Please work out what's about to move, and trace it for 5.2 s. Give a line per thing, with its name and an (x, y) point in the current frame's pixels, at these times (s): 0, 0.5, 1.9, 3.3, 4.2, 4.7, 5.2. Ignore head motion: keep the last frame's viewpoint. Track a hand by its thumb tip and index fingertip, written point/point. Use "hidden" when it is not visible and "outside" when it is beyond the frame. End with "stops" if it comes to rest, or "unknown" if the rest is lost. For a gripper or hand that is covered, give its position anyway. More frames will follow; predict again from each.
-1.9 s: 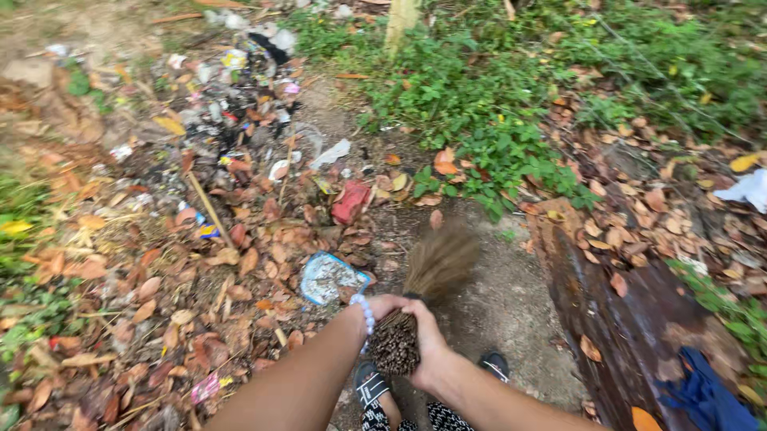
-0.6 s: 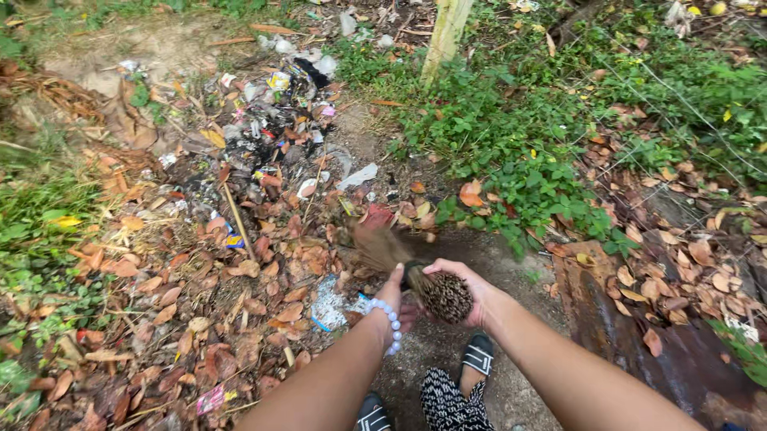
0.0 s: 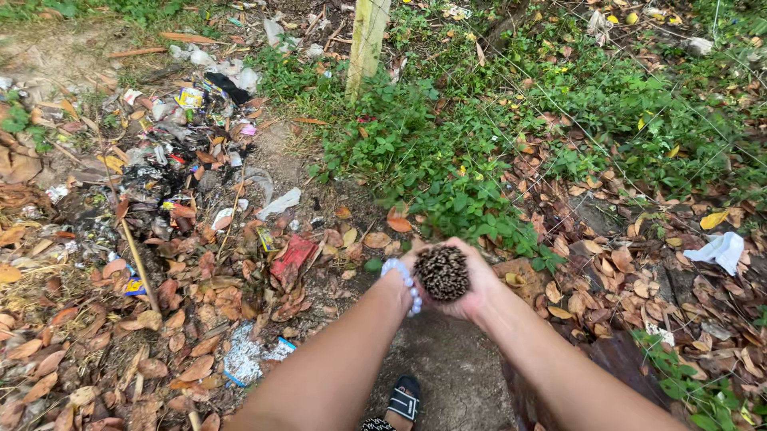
brown stick broom with black band: (440, 273) (406, 236) (429, 241) (469, 234) (337, 252) (315, 276) (434, 285)
left hand: (440, 239)/(442, 262) (437, 225)/(448, 239) (461, 235)/(437, 264) (499, 240)/(459, 254) (371, 248)/(346, 266) (347, 275)/(351, 285) (458, 272)/(466, 285)
right hand: (443, 242)/(427, 250) (471, 230)/(449, 249) (492, 242)/(479, 269) (538, 243)/(520, 256) (392, 246)/(376, 262) (343, 269)/(335, 291) (441, 276)/(428, 287)

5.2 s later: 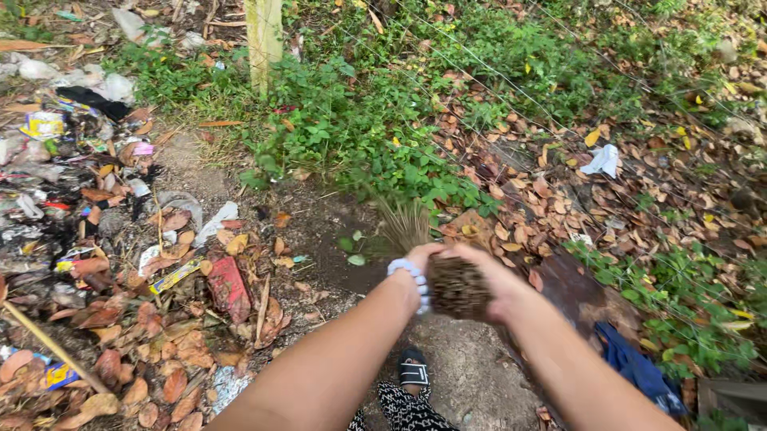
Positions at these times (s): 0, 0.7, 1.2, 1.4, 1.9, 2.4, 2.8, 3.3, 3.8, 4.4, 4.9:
brown stick broom with black band: (434, 263) (343, 276) (295, 296) (308, 256) (271, 242) (284, 180) (259, 177) (229, 176) (257, 210) (280, 218) (300, 321)
left hand: (443, 243)/(454, 253) (351, 279)/(353, 283) (321, 281)/(309, 288) (315, 250)/(320, 253) (296, 225)/(295, 243) (282, 185)/(294, 183) (275, 175)/(265, 186) (246, 172)/(241, 195) (267, 214)/(282, 217) (281, 228)/(291, 230) (292, 320)/(314, 326)
right hand: (451, 253)/(440, 268) (354, 297)/(340, 324) (350, 296)/(340, 317) (336, 267)/(326, 289) (309, 219)/(309, 235) (288, 177)/(290, 195) (300, 162)/(298, 181) (259, 154)/(259, 173) (268, 199)/(274, 217) (289, 212)/(297, 237) (308, 323)/(315, 342)

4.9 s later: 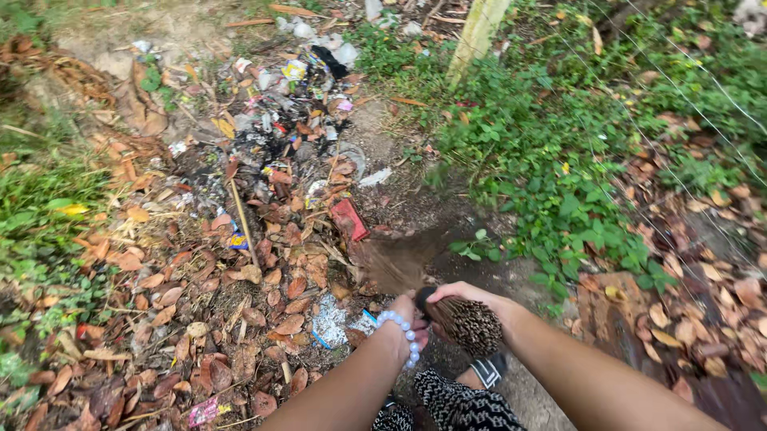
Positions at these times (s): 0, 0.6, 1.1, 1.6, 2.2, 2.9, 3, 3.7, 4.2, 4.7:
brown stick broom with black band: (422, 293) (452, 349) (465, 309) (382, 305) (406, 296) (426, 275) (395, 271) (426, 381) (386, 368) (286, 386)
left hand: (413, 289)/(427, 306) (441, 306)/(455, 328) (472, 297)/(484, 317) (405, 296)/(420, 310) (408, 290)/(417, 306) (422, 268)/(433, 271) (409, 262)/(419, 264) (401, 329)/(409, 340) (395, 357)/(404, 363) (299, 340)/(301, 352)
right hand: (433, 298)/(431, 317) (448, 342)/(435, 353) (505, 351)/(490, 357) (438, 331)/(412, 310) (403, 311)/(401, 314) (425, 280)/(415, 292) (415, 276)/(405, 275) (409, 365)/(396, 377) (401, 393)/(387, 401) (285, 390)/(268, 407)

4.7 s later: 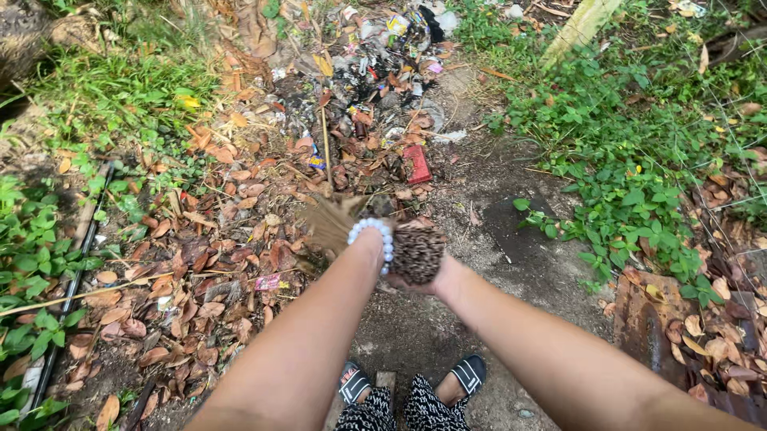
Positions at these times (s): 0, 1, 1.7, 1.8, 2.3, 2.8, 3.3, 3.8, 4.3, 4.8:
brown stick broom with black band: (386, 242) (369, 228) (360, 246) (383, 245) (387, 254) (472, 235) (445, 230) (484, 241) (513, 221) (508, 213)
left hand: (398, 217)/(395, 230) (387, 247)/(368, 225) (380, 266)/(366, 255) (397, 270)/(402, 275) (404, 261)/(408, 265) (464, 246)/(463, 242) (474, 237)/(447, 235) (482, 239)/(483, 245) (526, 236)/(516, 232) (539, 218)/(510, 231)
right hand: (397, 231)/(378, 242) (376, 264)/(369, 259) (377, 283)/(382, 262) (378, 286)/(396, 259) (394, 264)/(386, 267) (458, 252)/(470, 241) (478, 246)/(462, 232) (491, 237)/(475, 249) (533, 247)/(527, 232) (551, 217)/(539, 230)

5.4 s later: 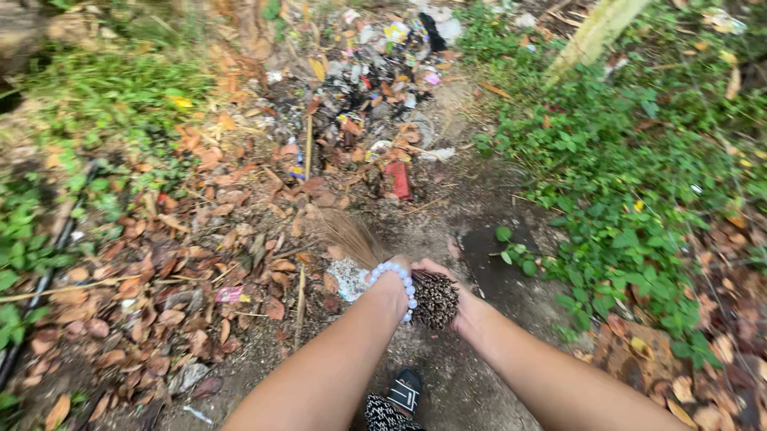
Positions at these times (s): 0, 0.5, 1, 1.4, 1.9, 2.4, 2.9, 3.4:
brown stick broom with black band: (395, 268) (349, 248) (319, 251) (311, 246) (343, 282) (272, 271) (263, 275) (169, 326)
left hand: (411, 249)/(412, 263) (312, 218)/(329, 224) (280, 215)/(302, 209) (258, 185)/(287, 190) (211, 288)/(236, 284) (182, 239)/(211, 221) (202, 248)/(228, 242) (87, 328)/(115, 316)
right hand: (420, 262)/(407, 271) (417, 268)/(387, 272) (299, 187)/(318, 203) (269, 180)/(272, 191) (379, 175)/(373, 183) (228, 185)/(227, 198) (241, 208)/(261, 210) (180, 322)/(227, 364)

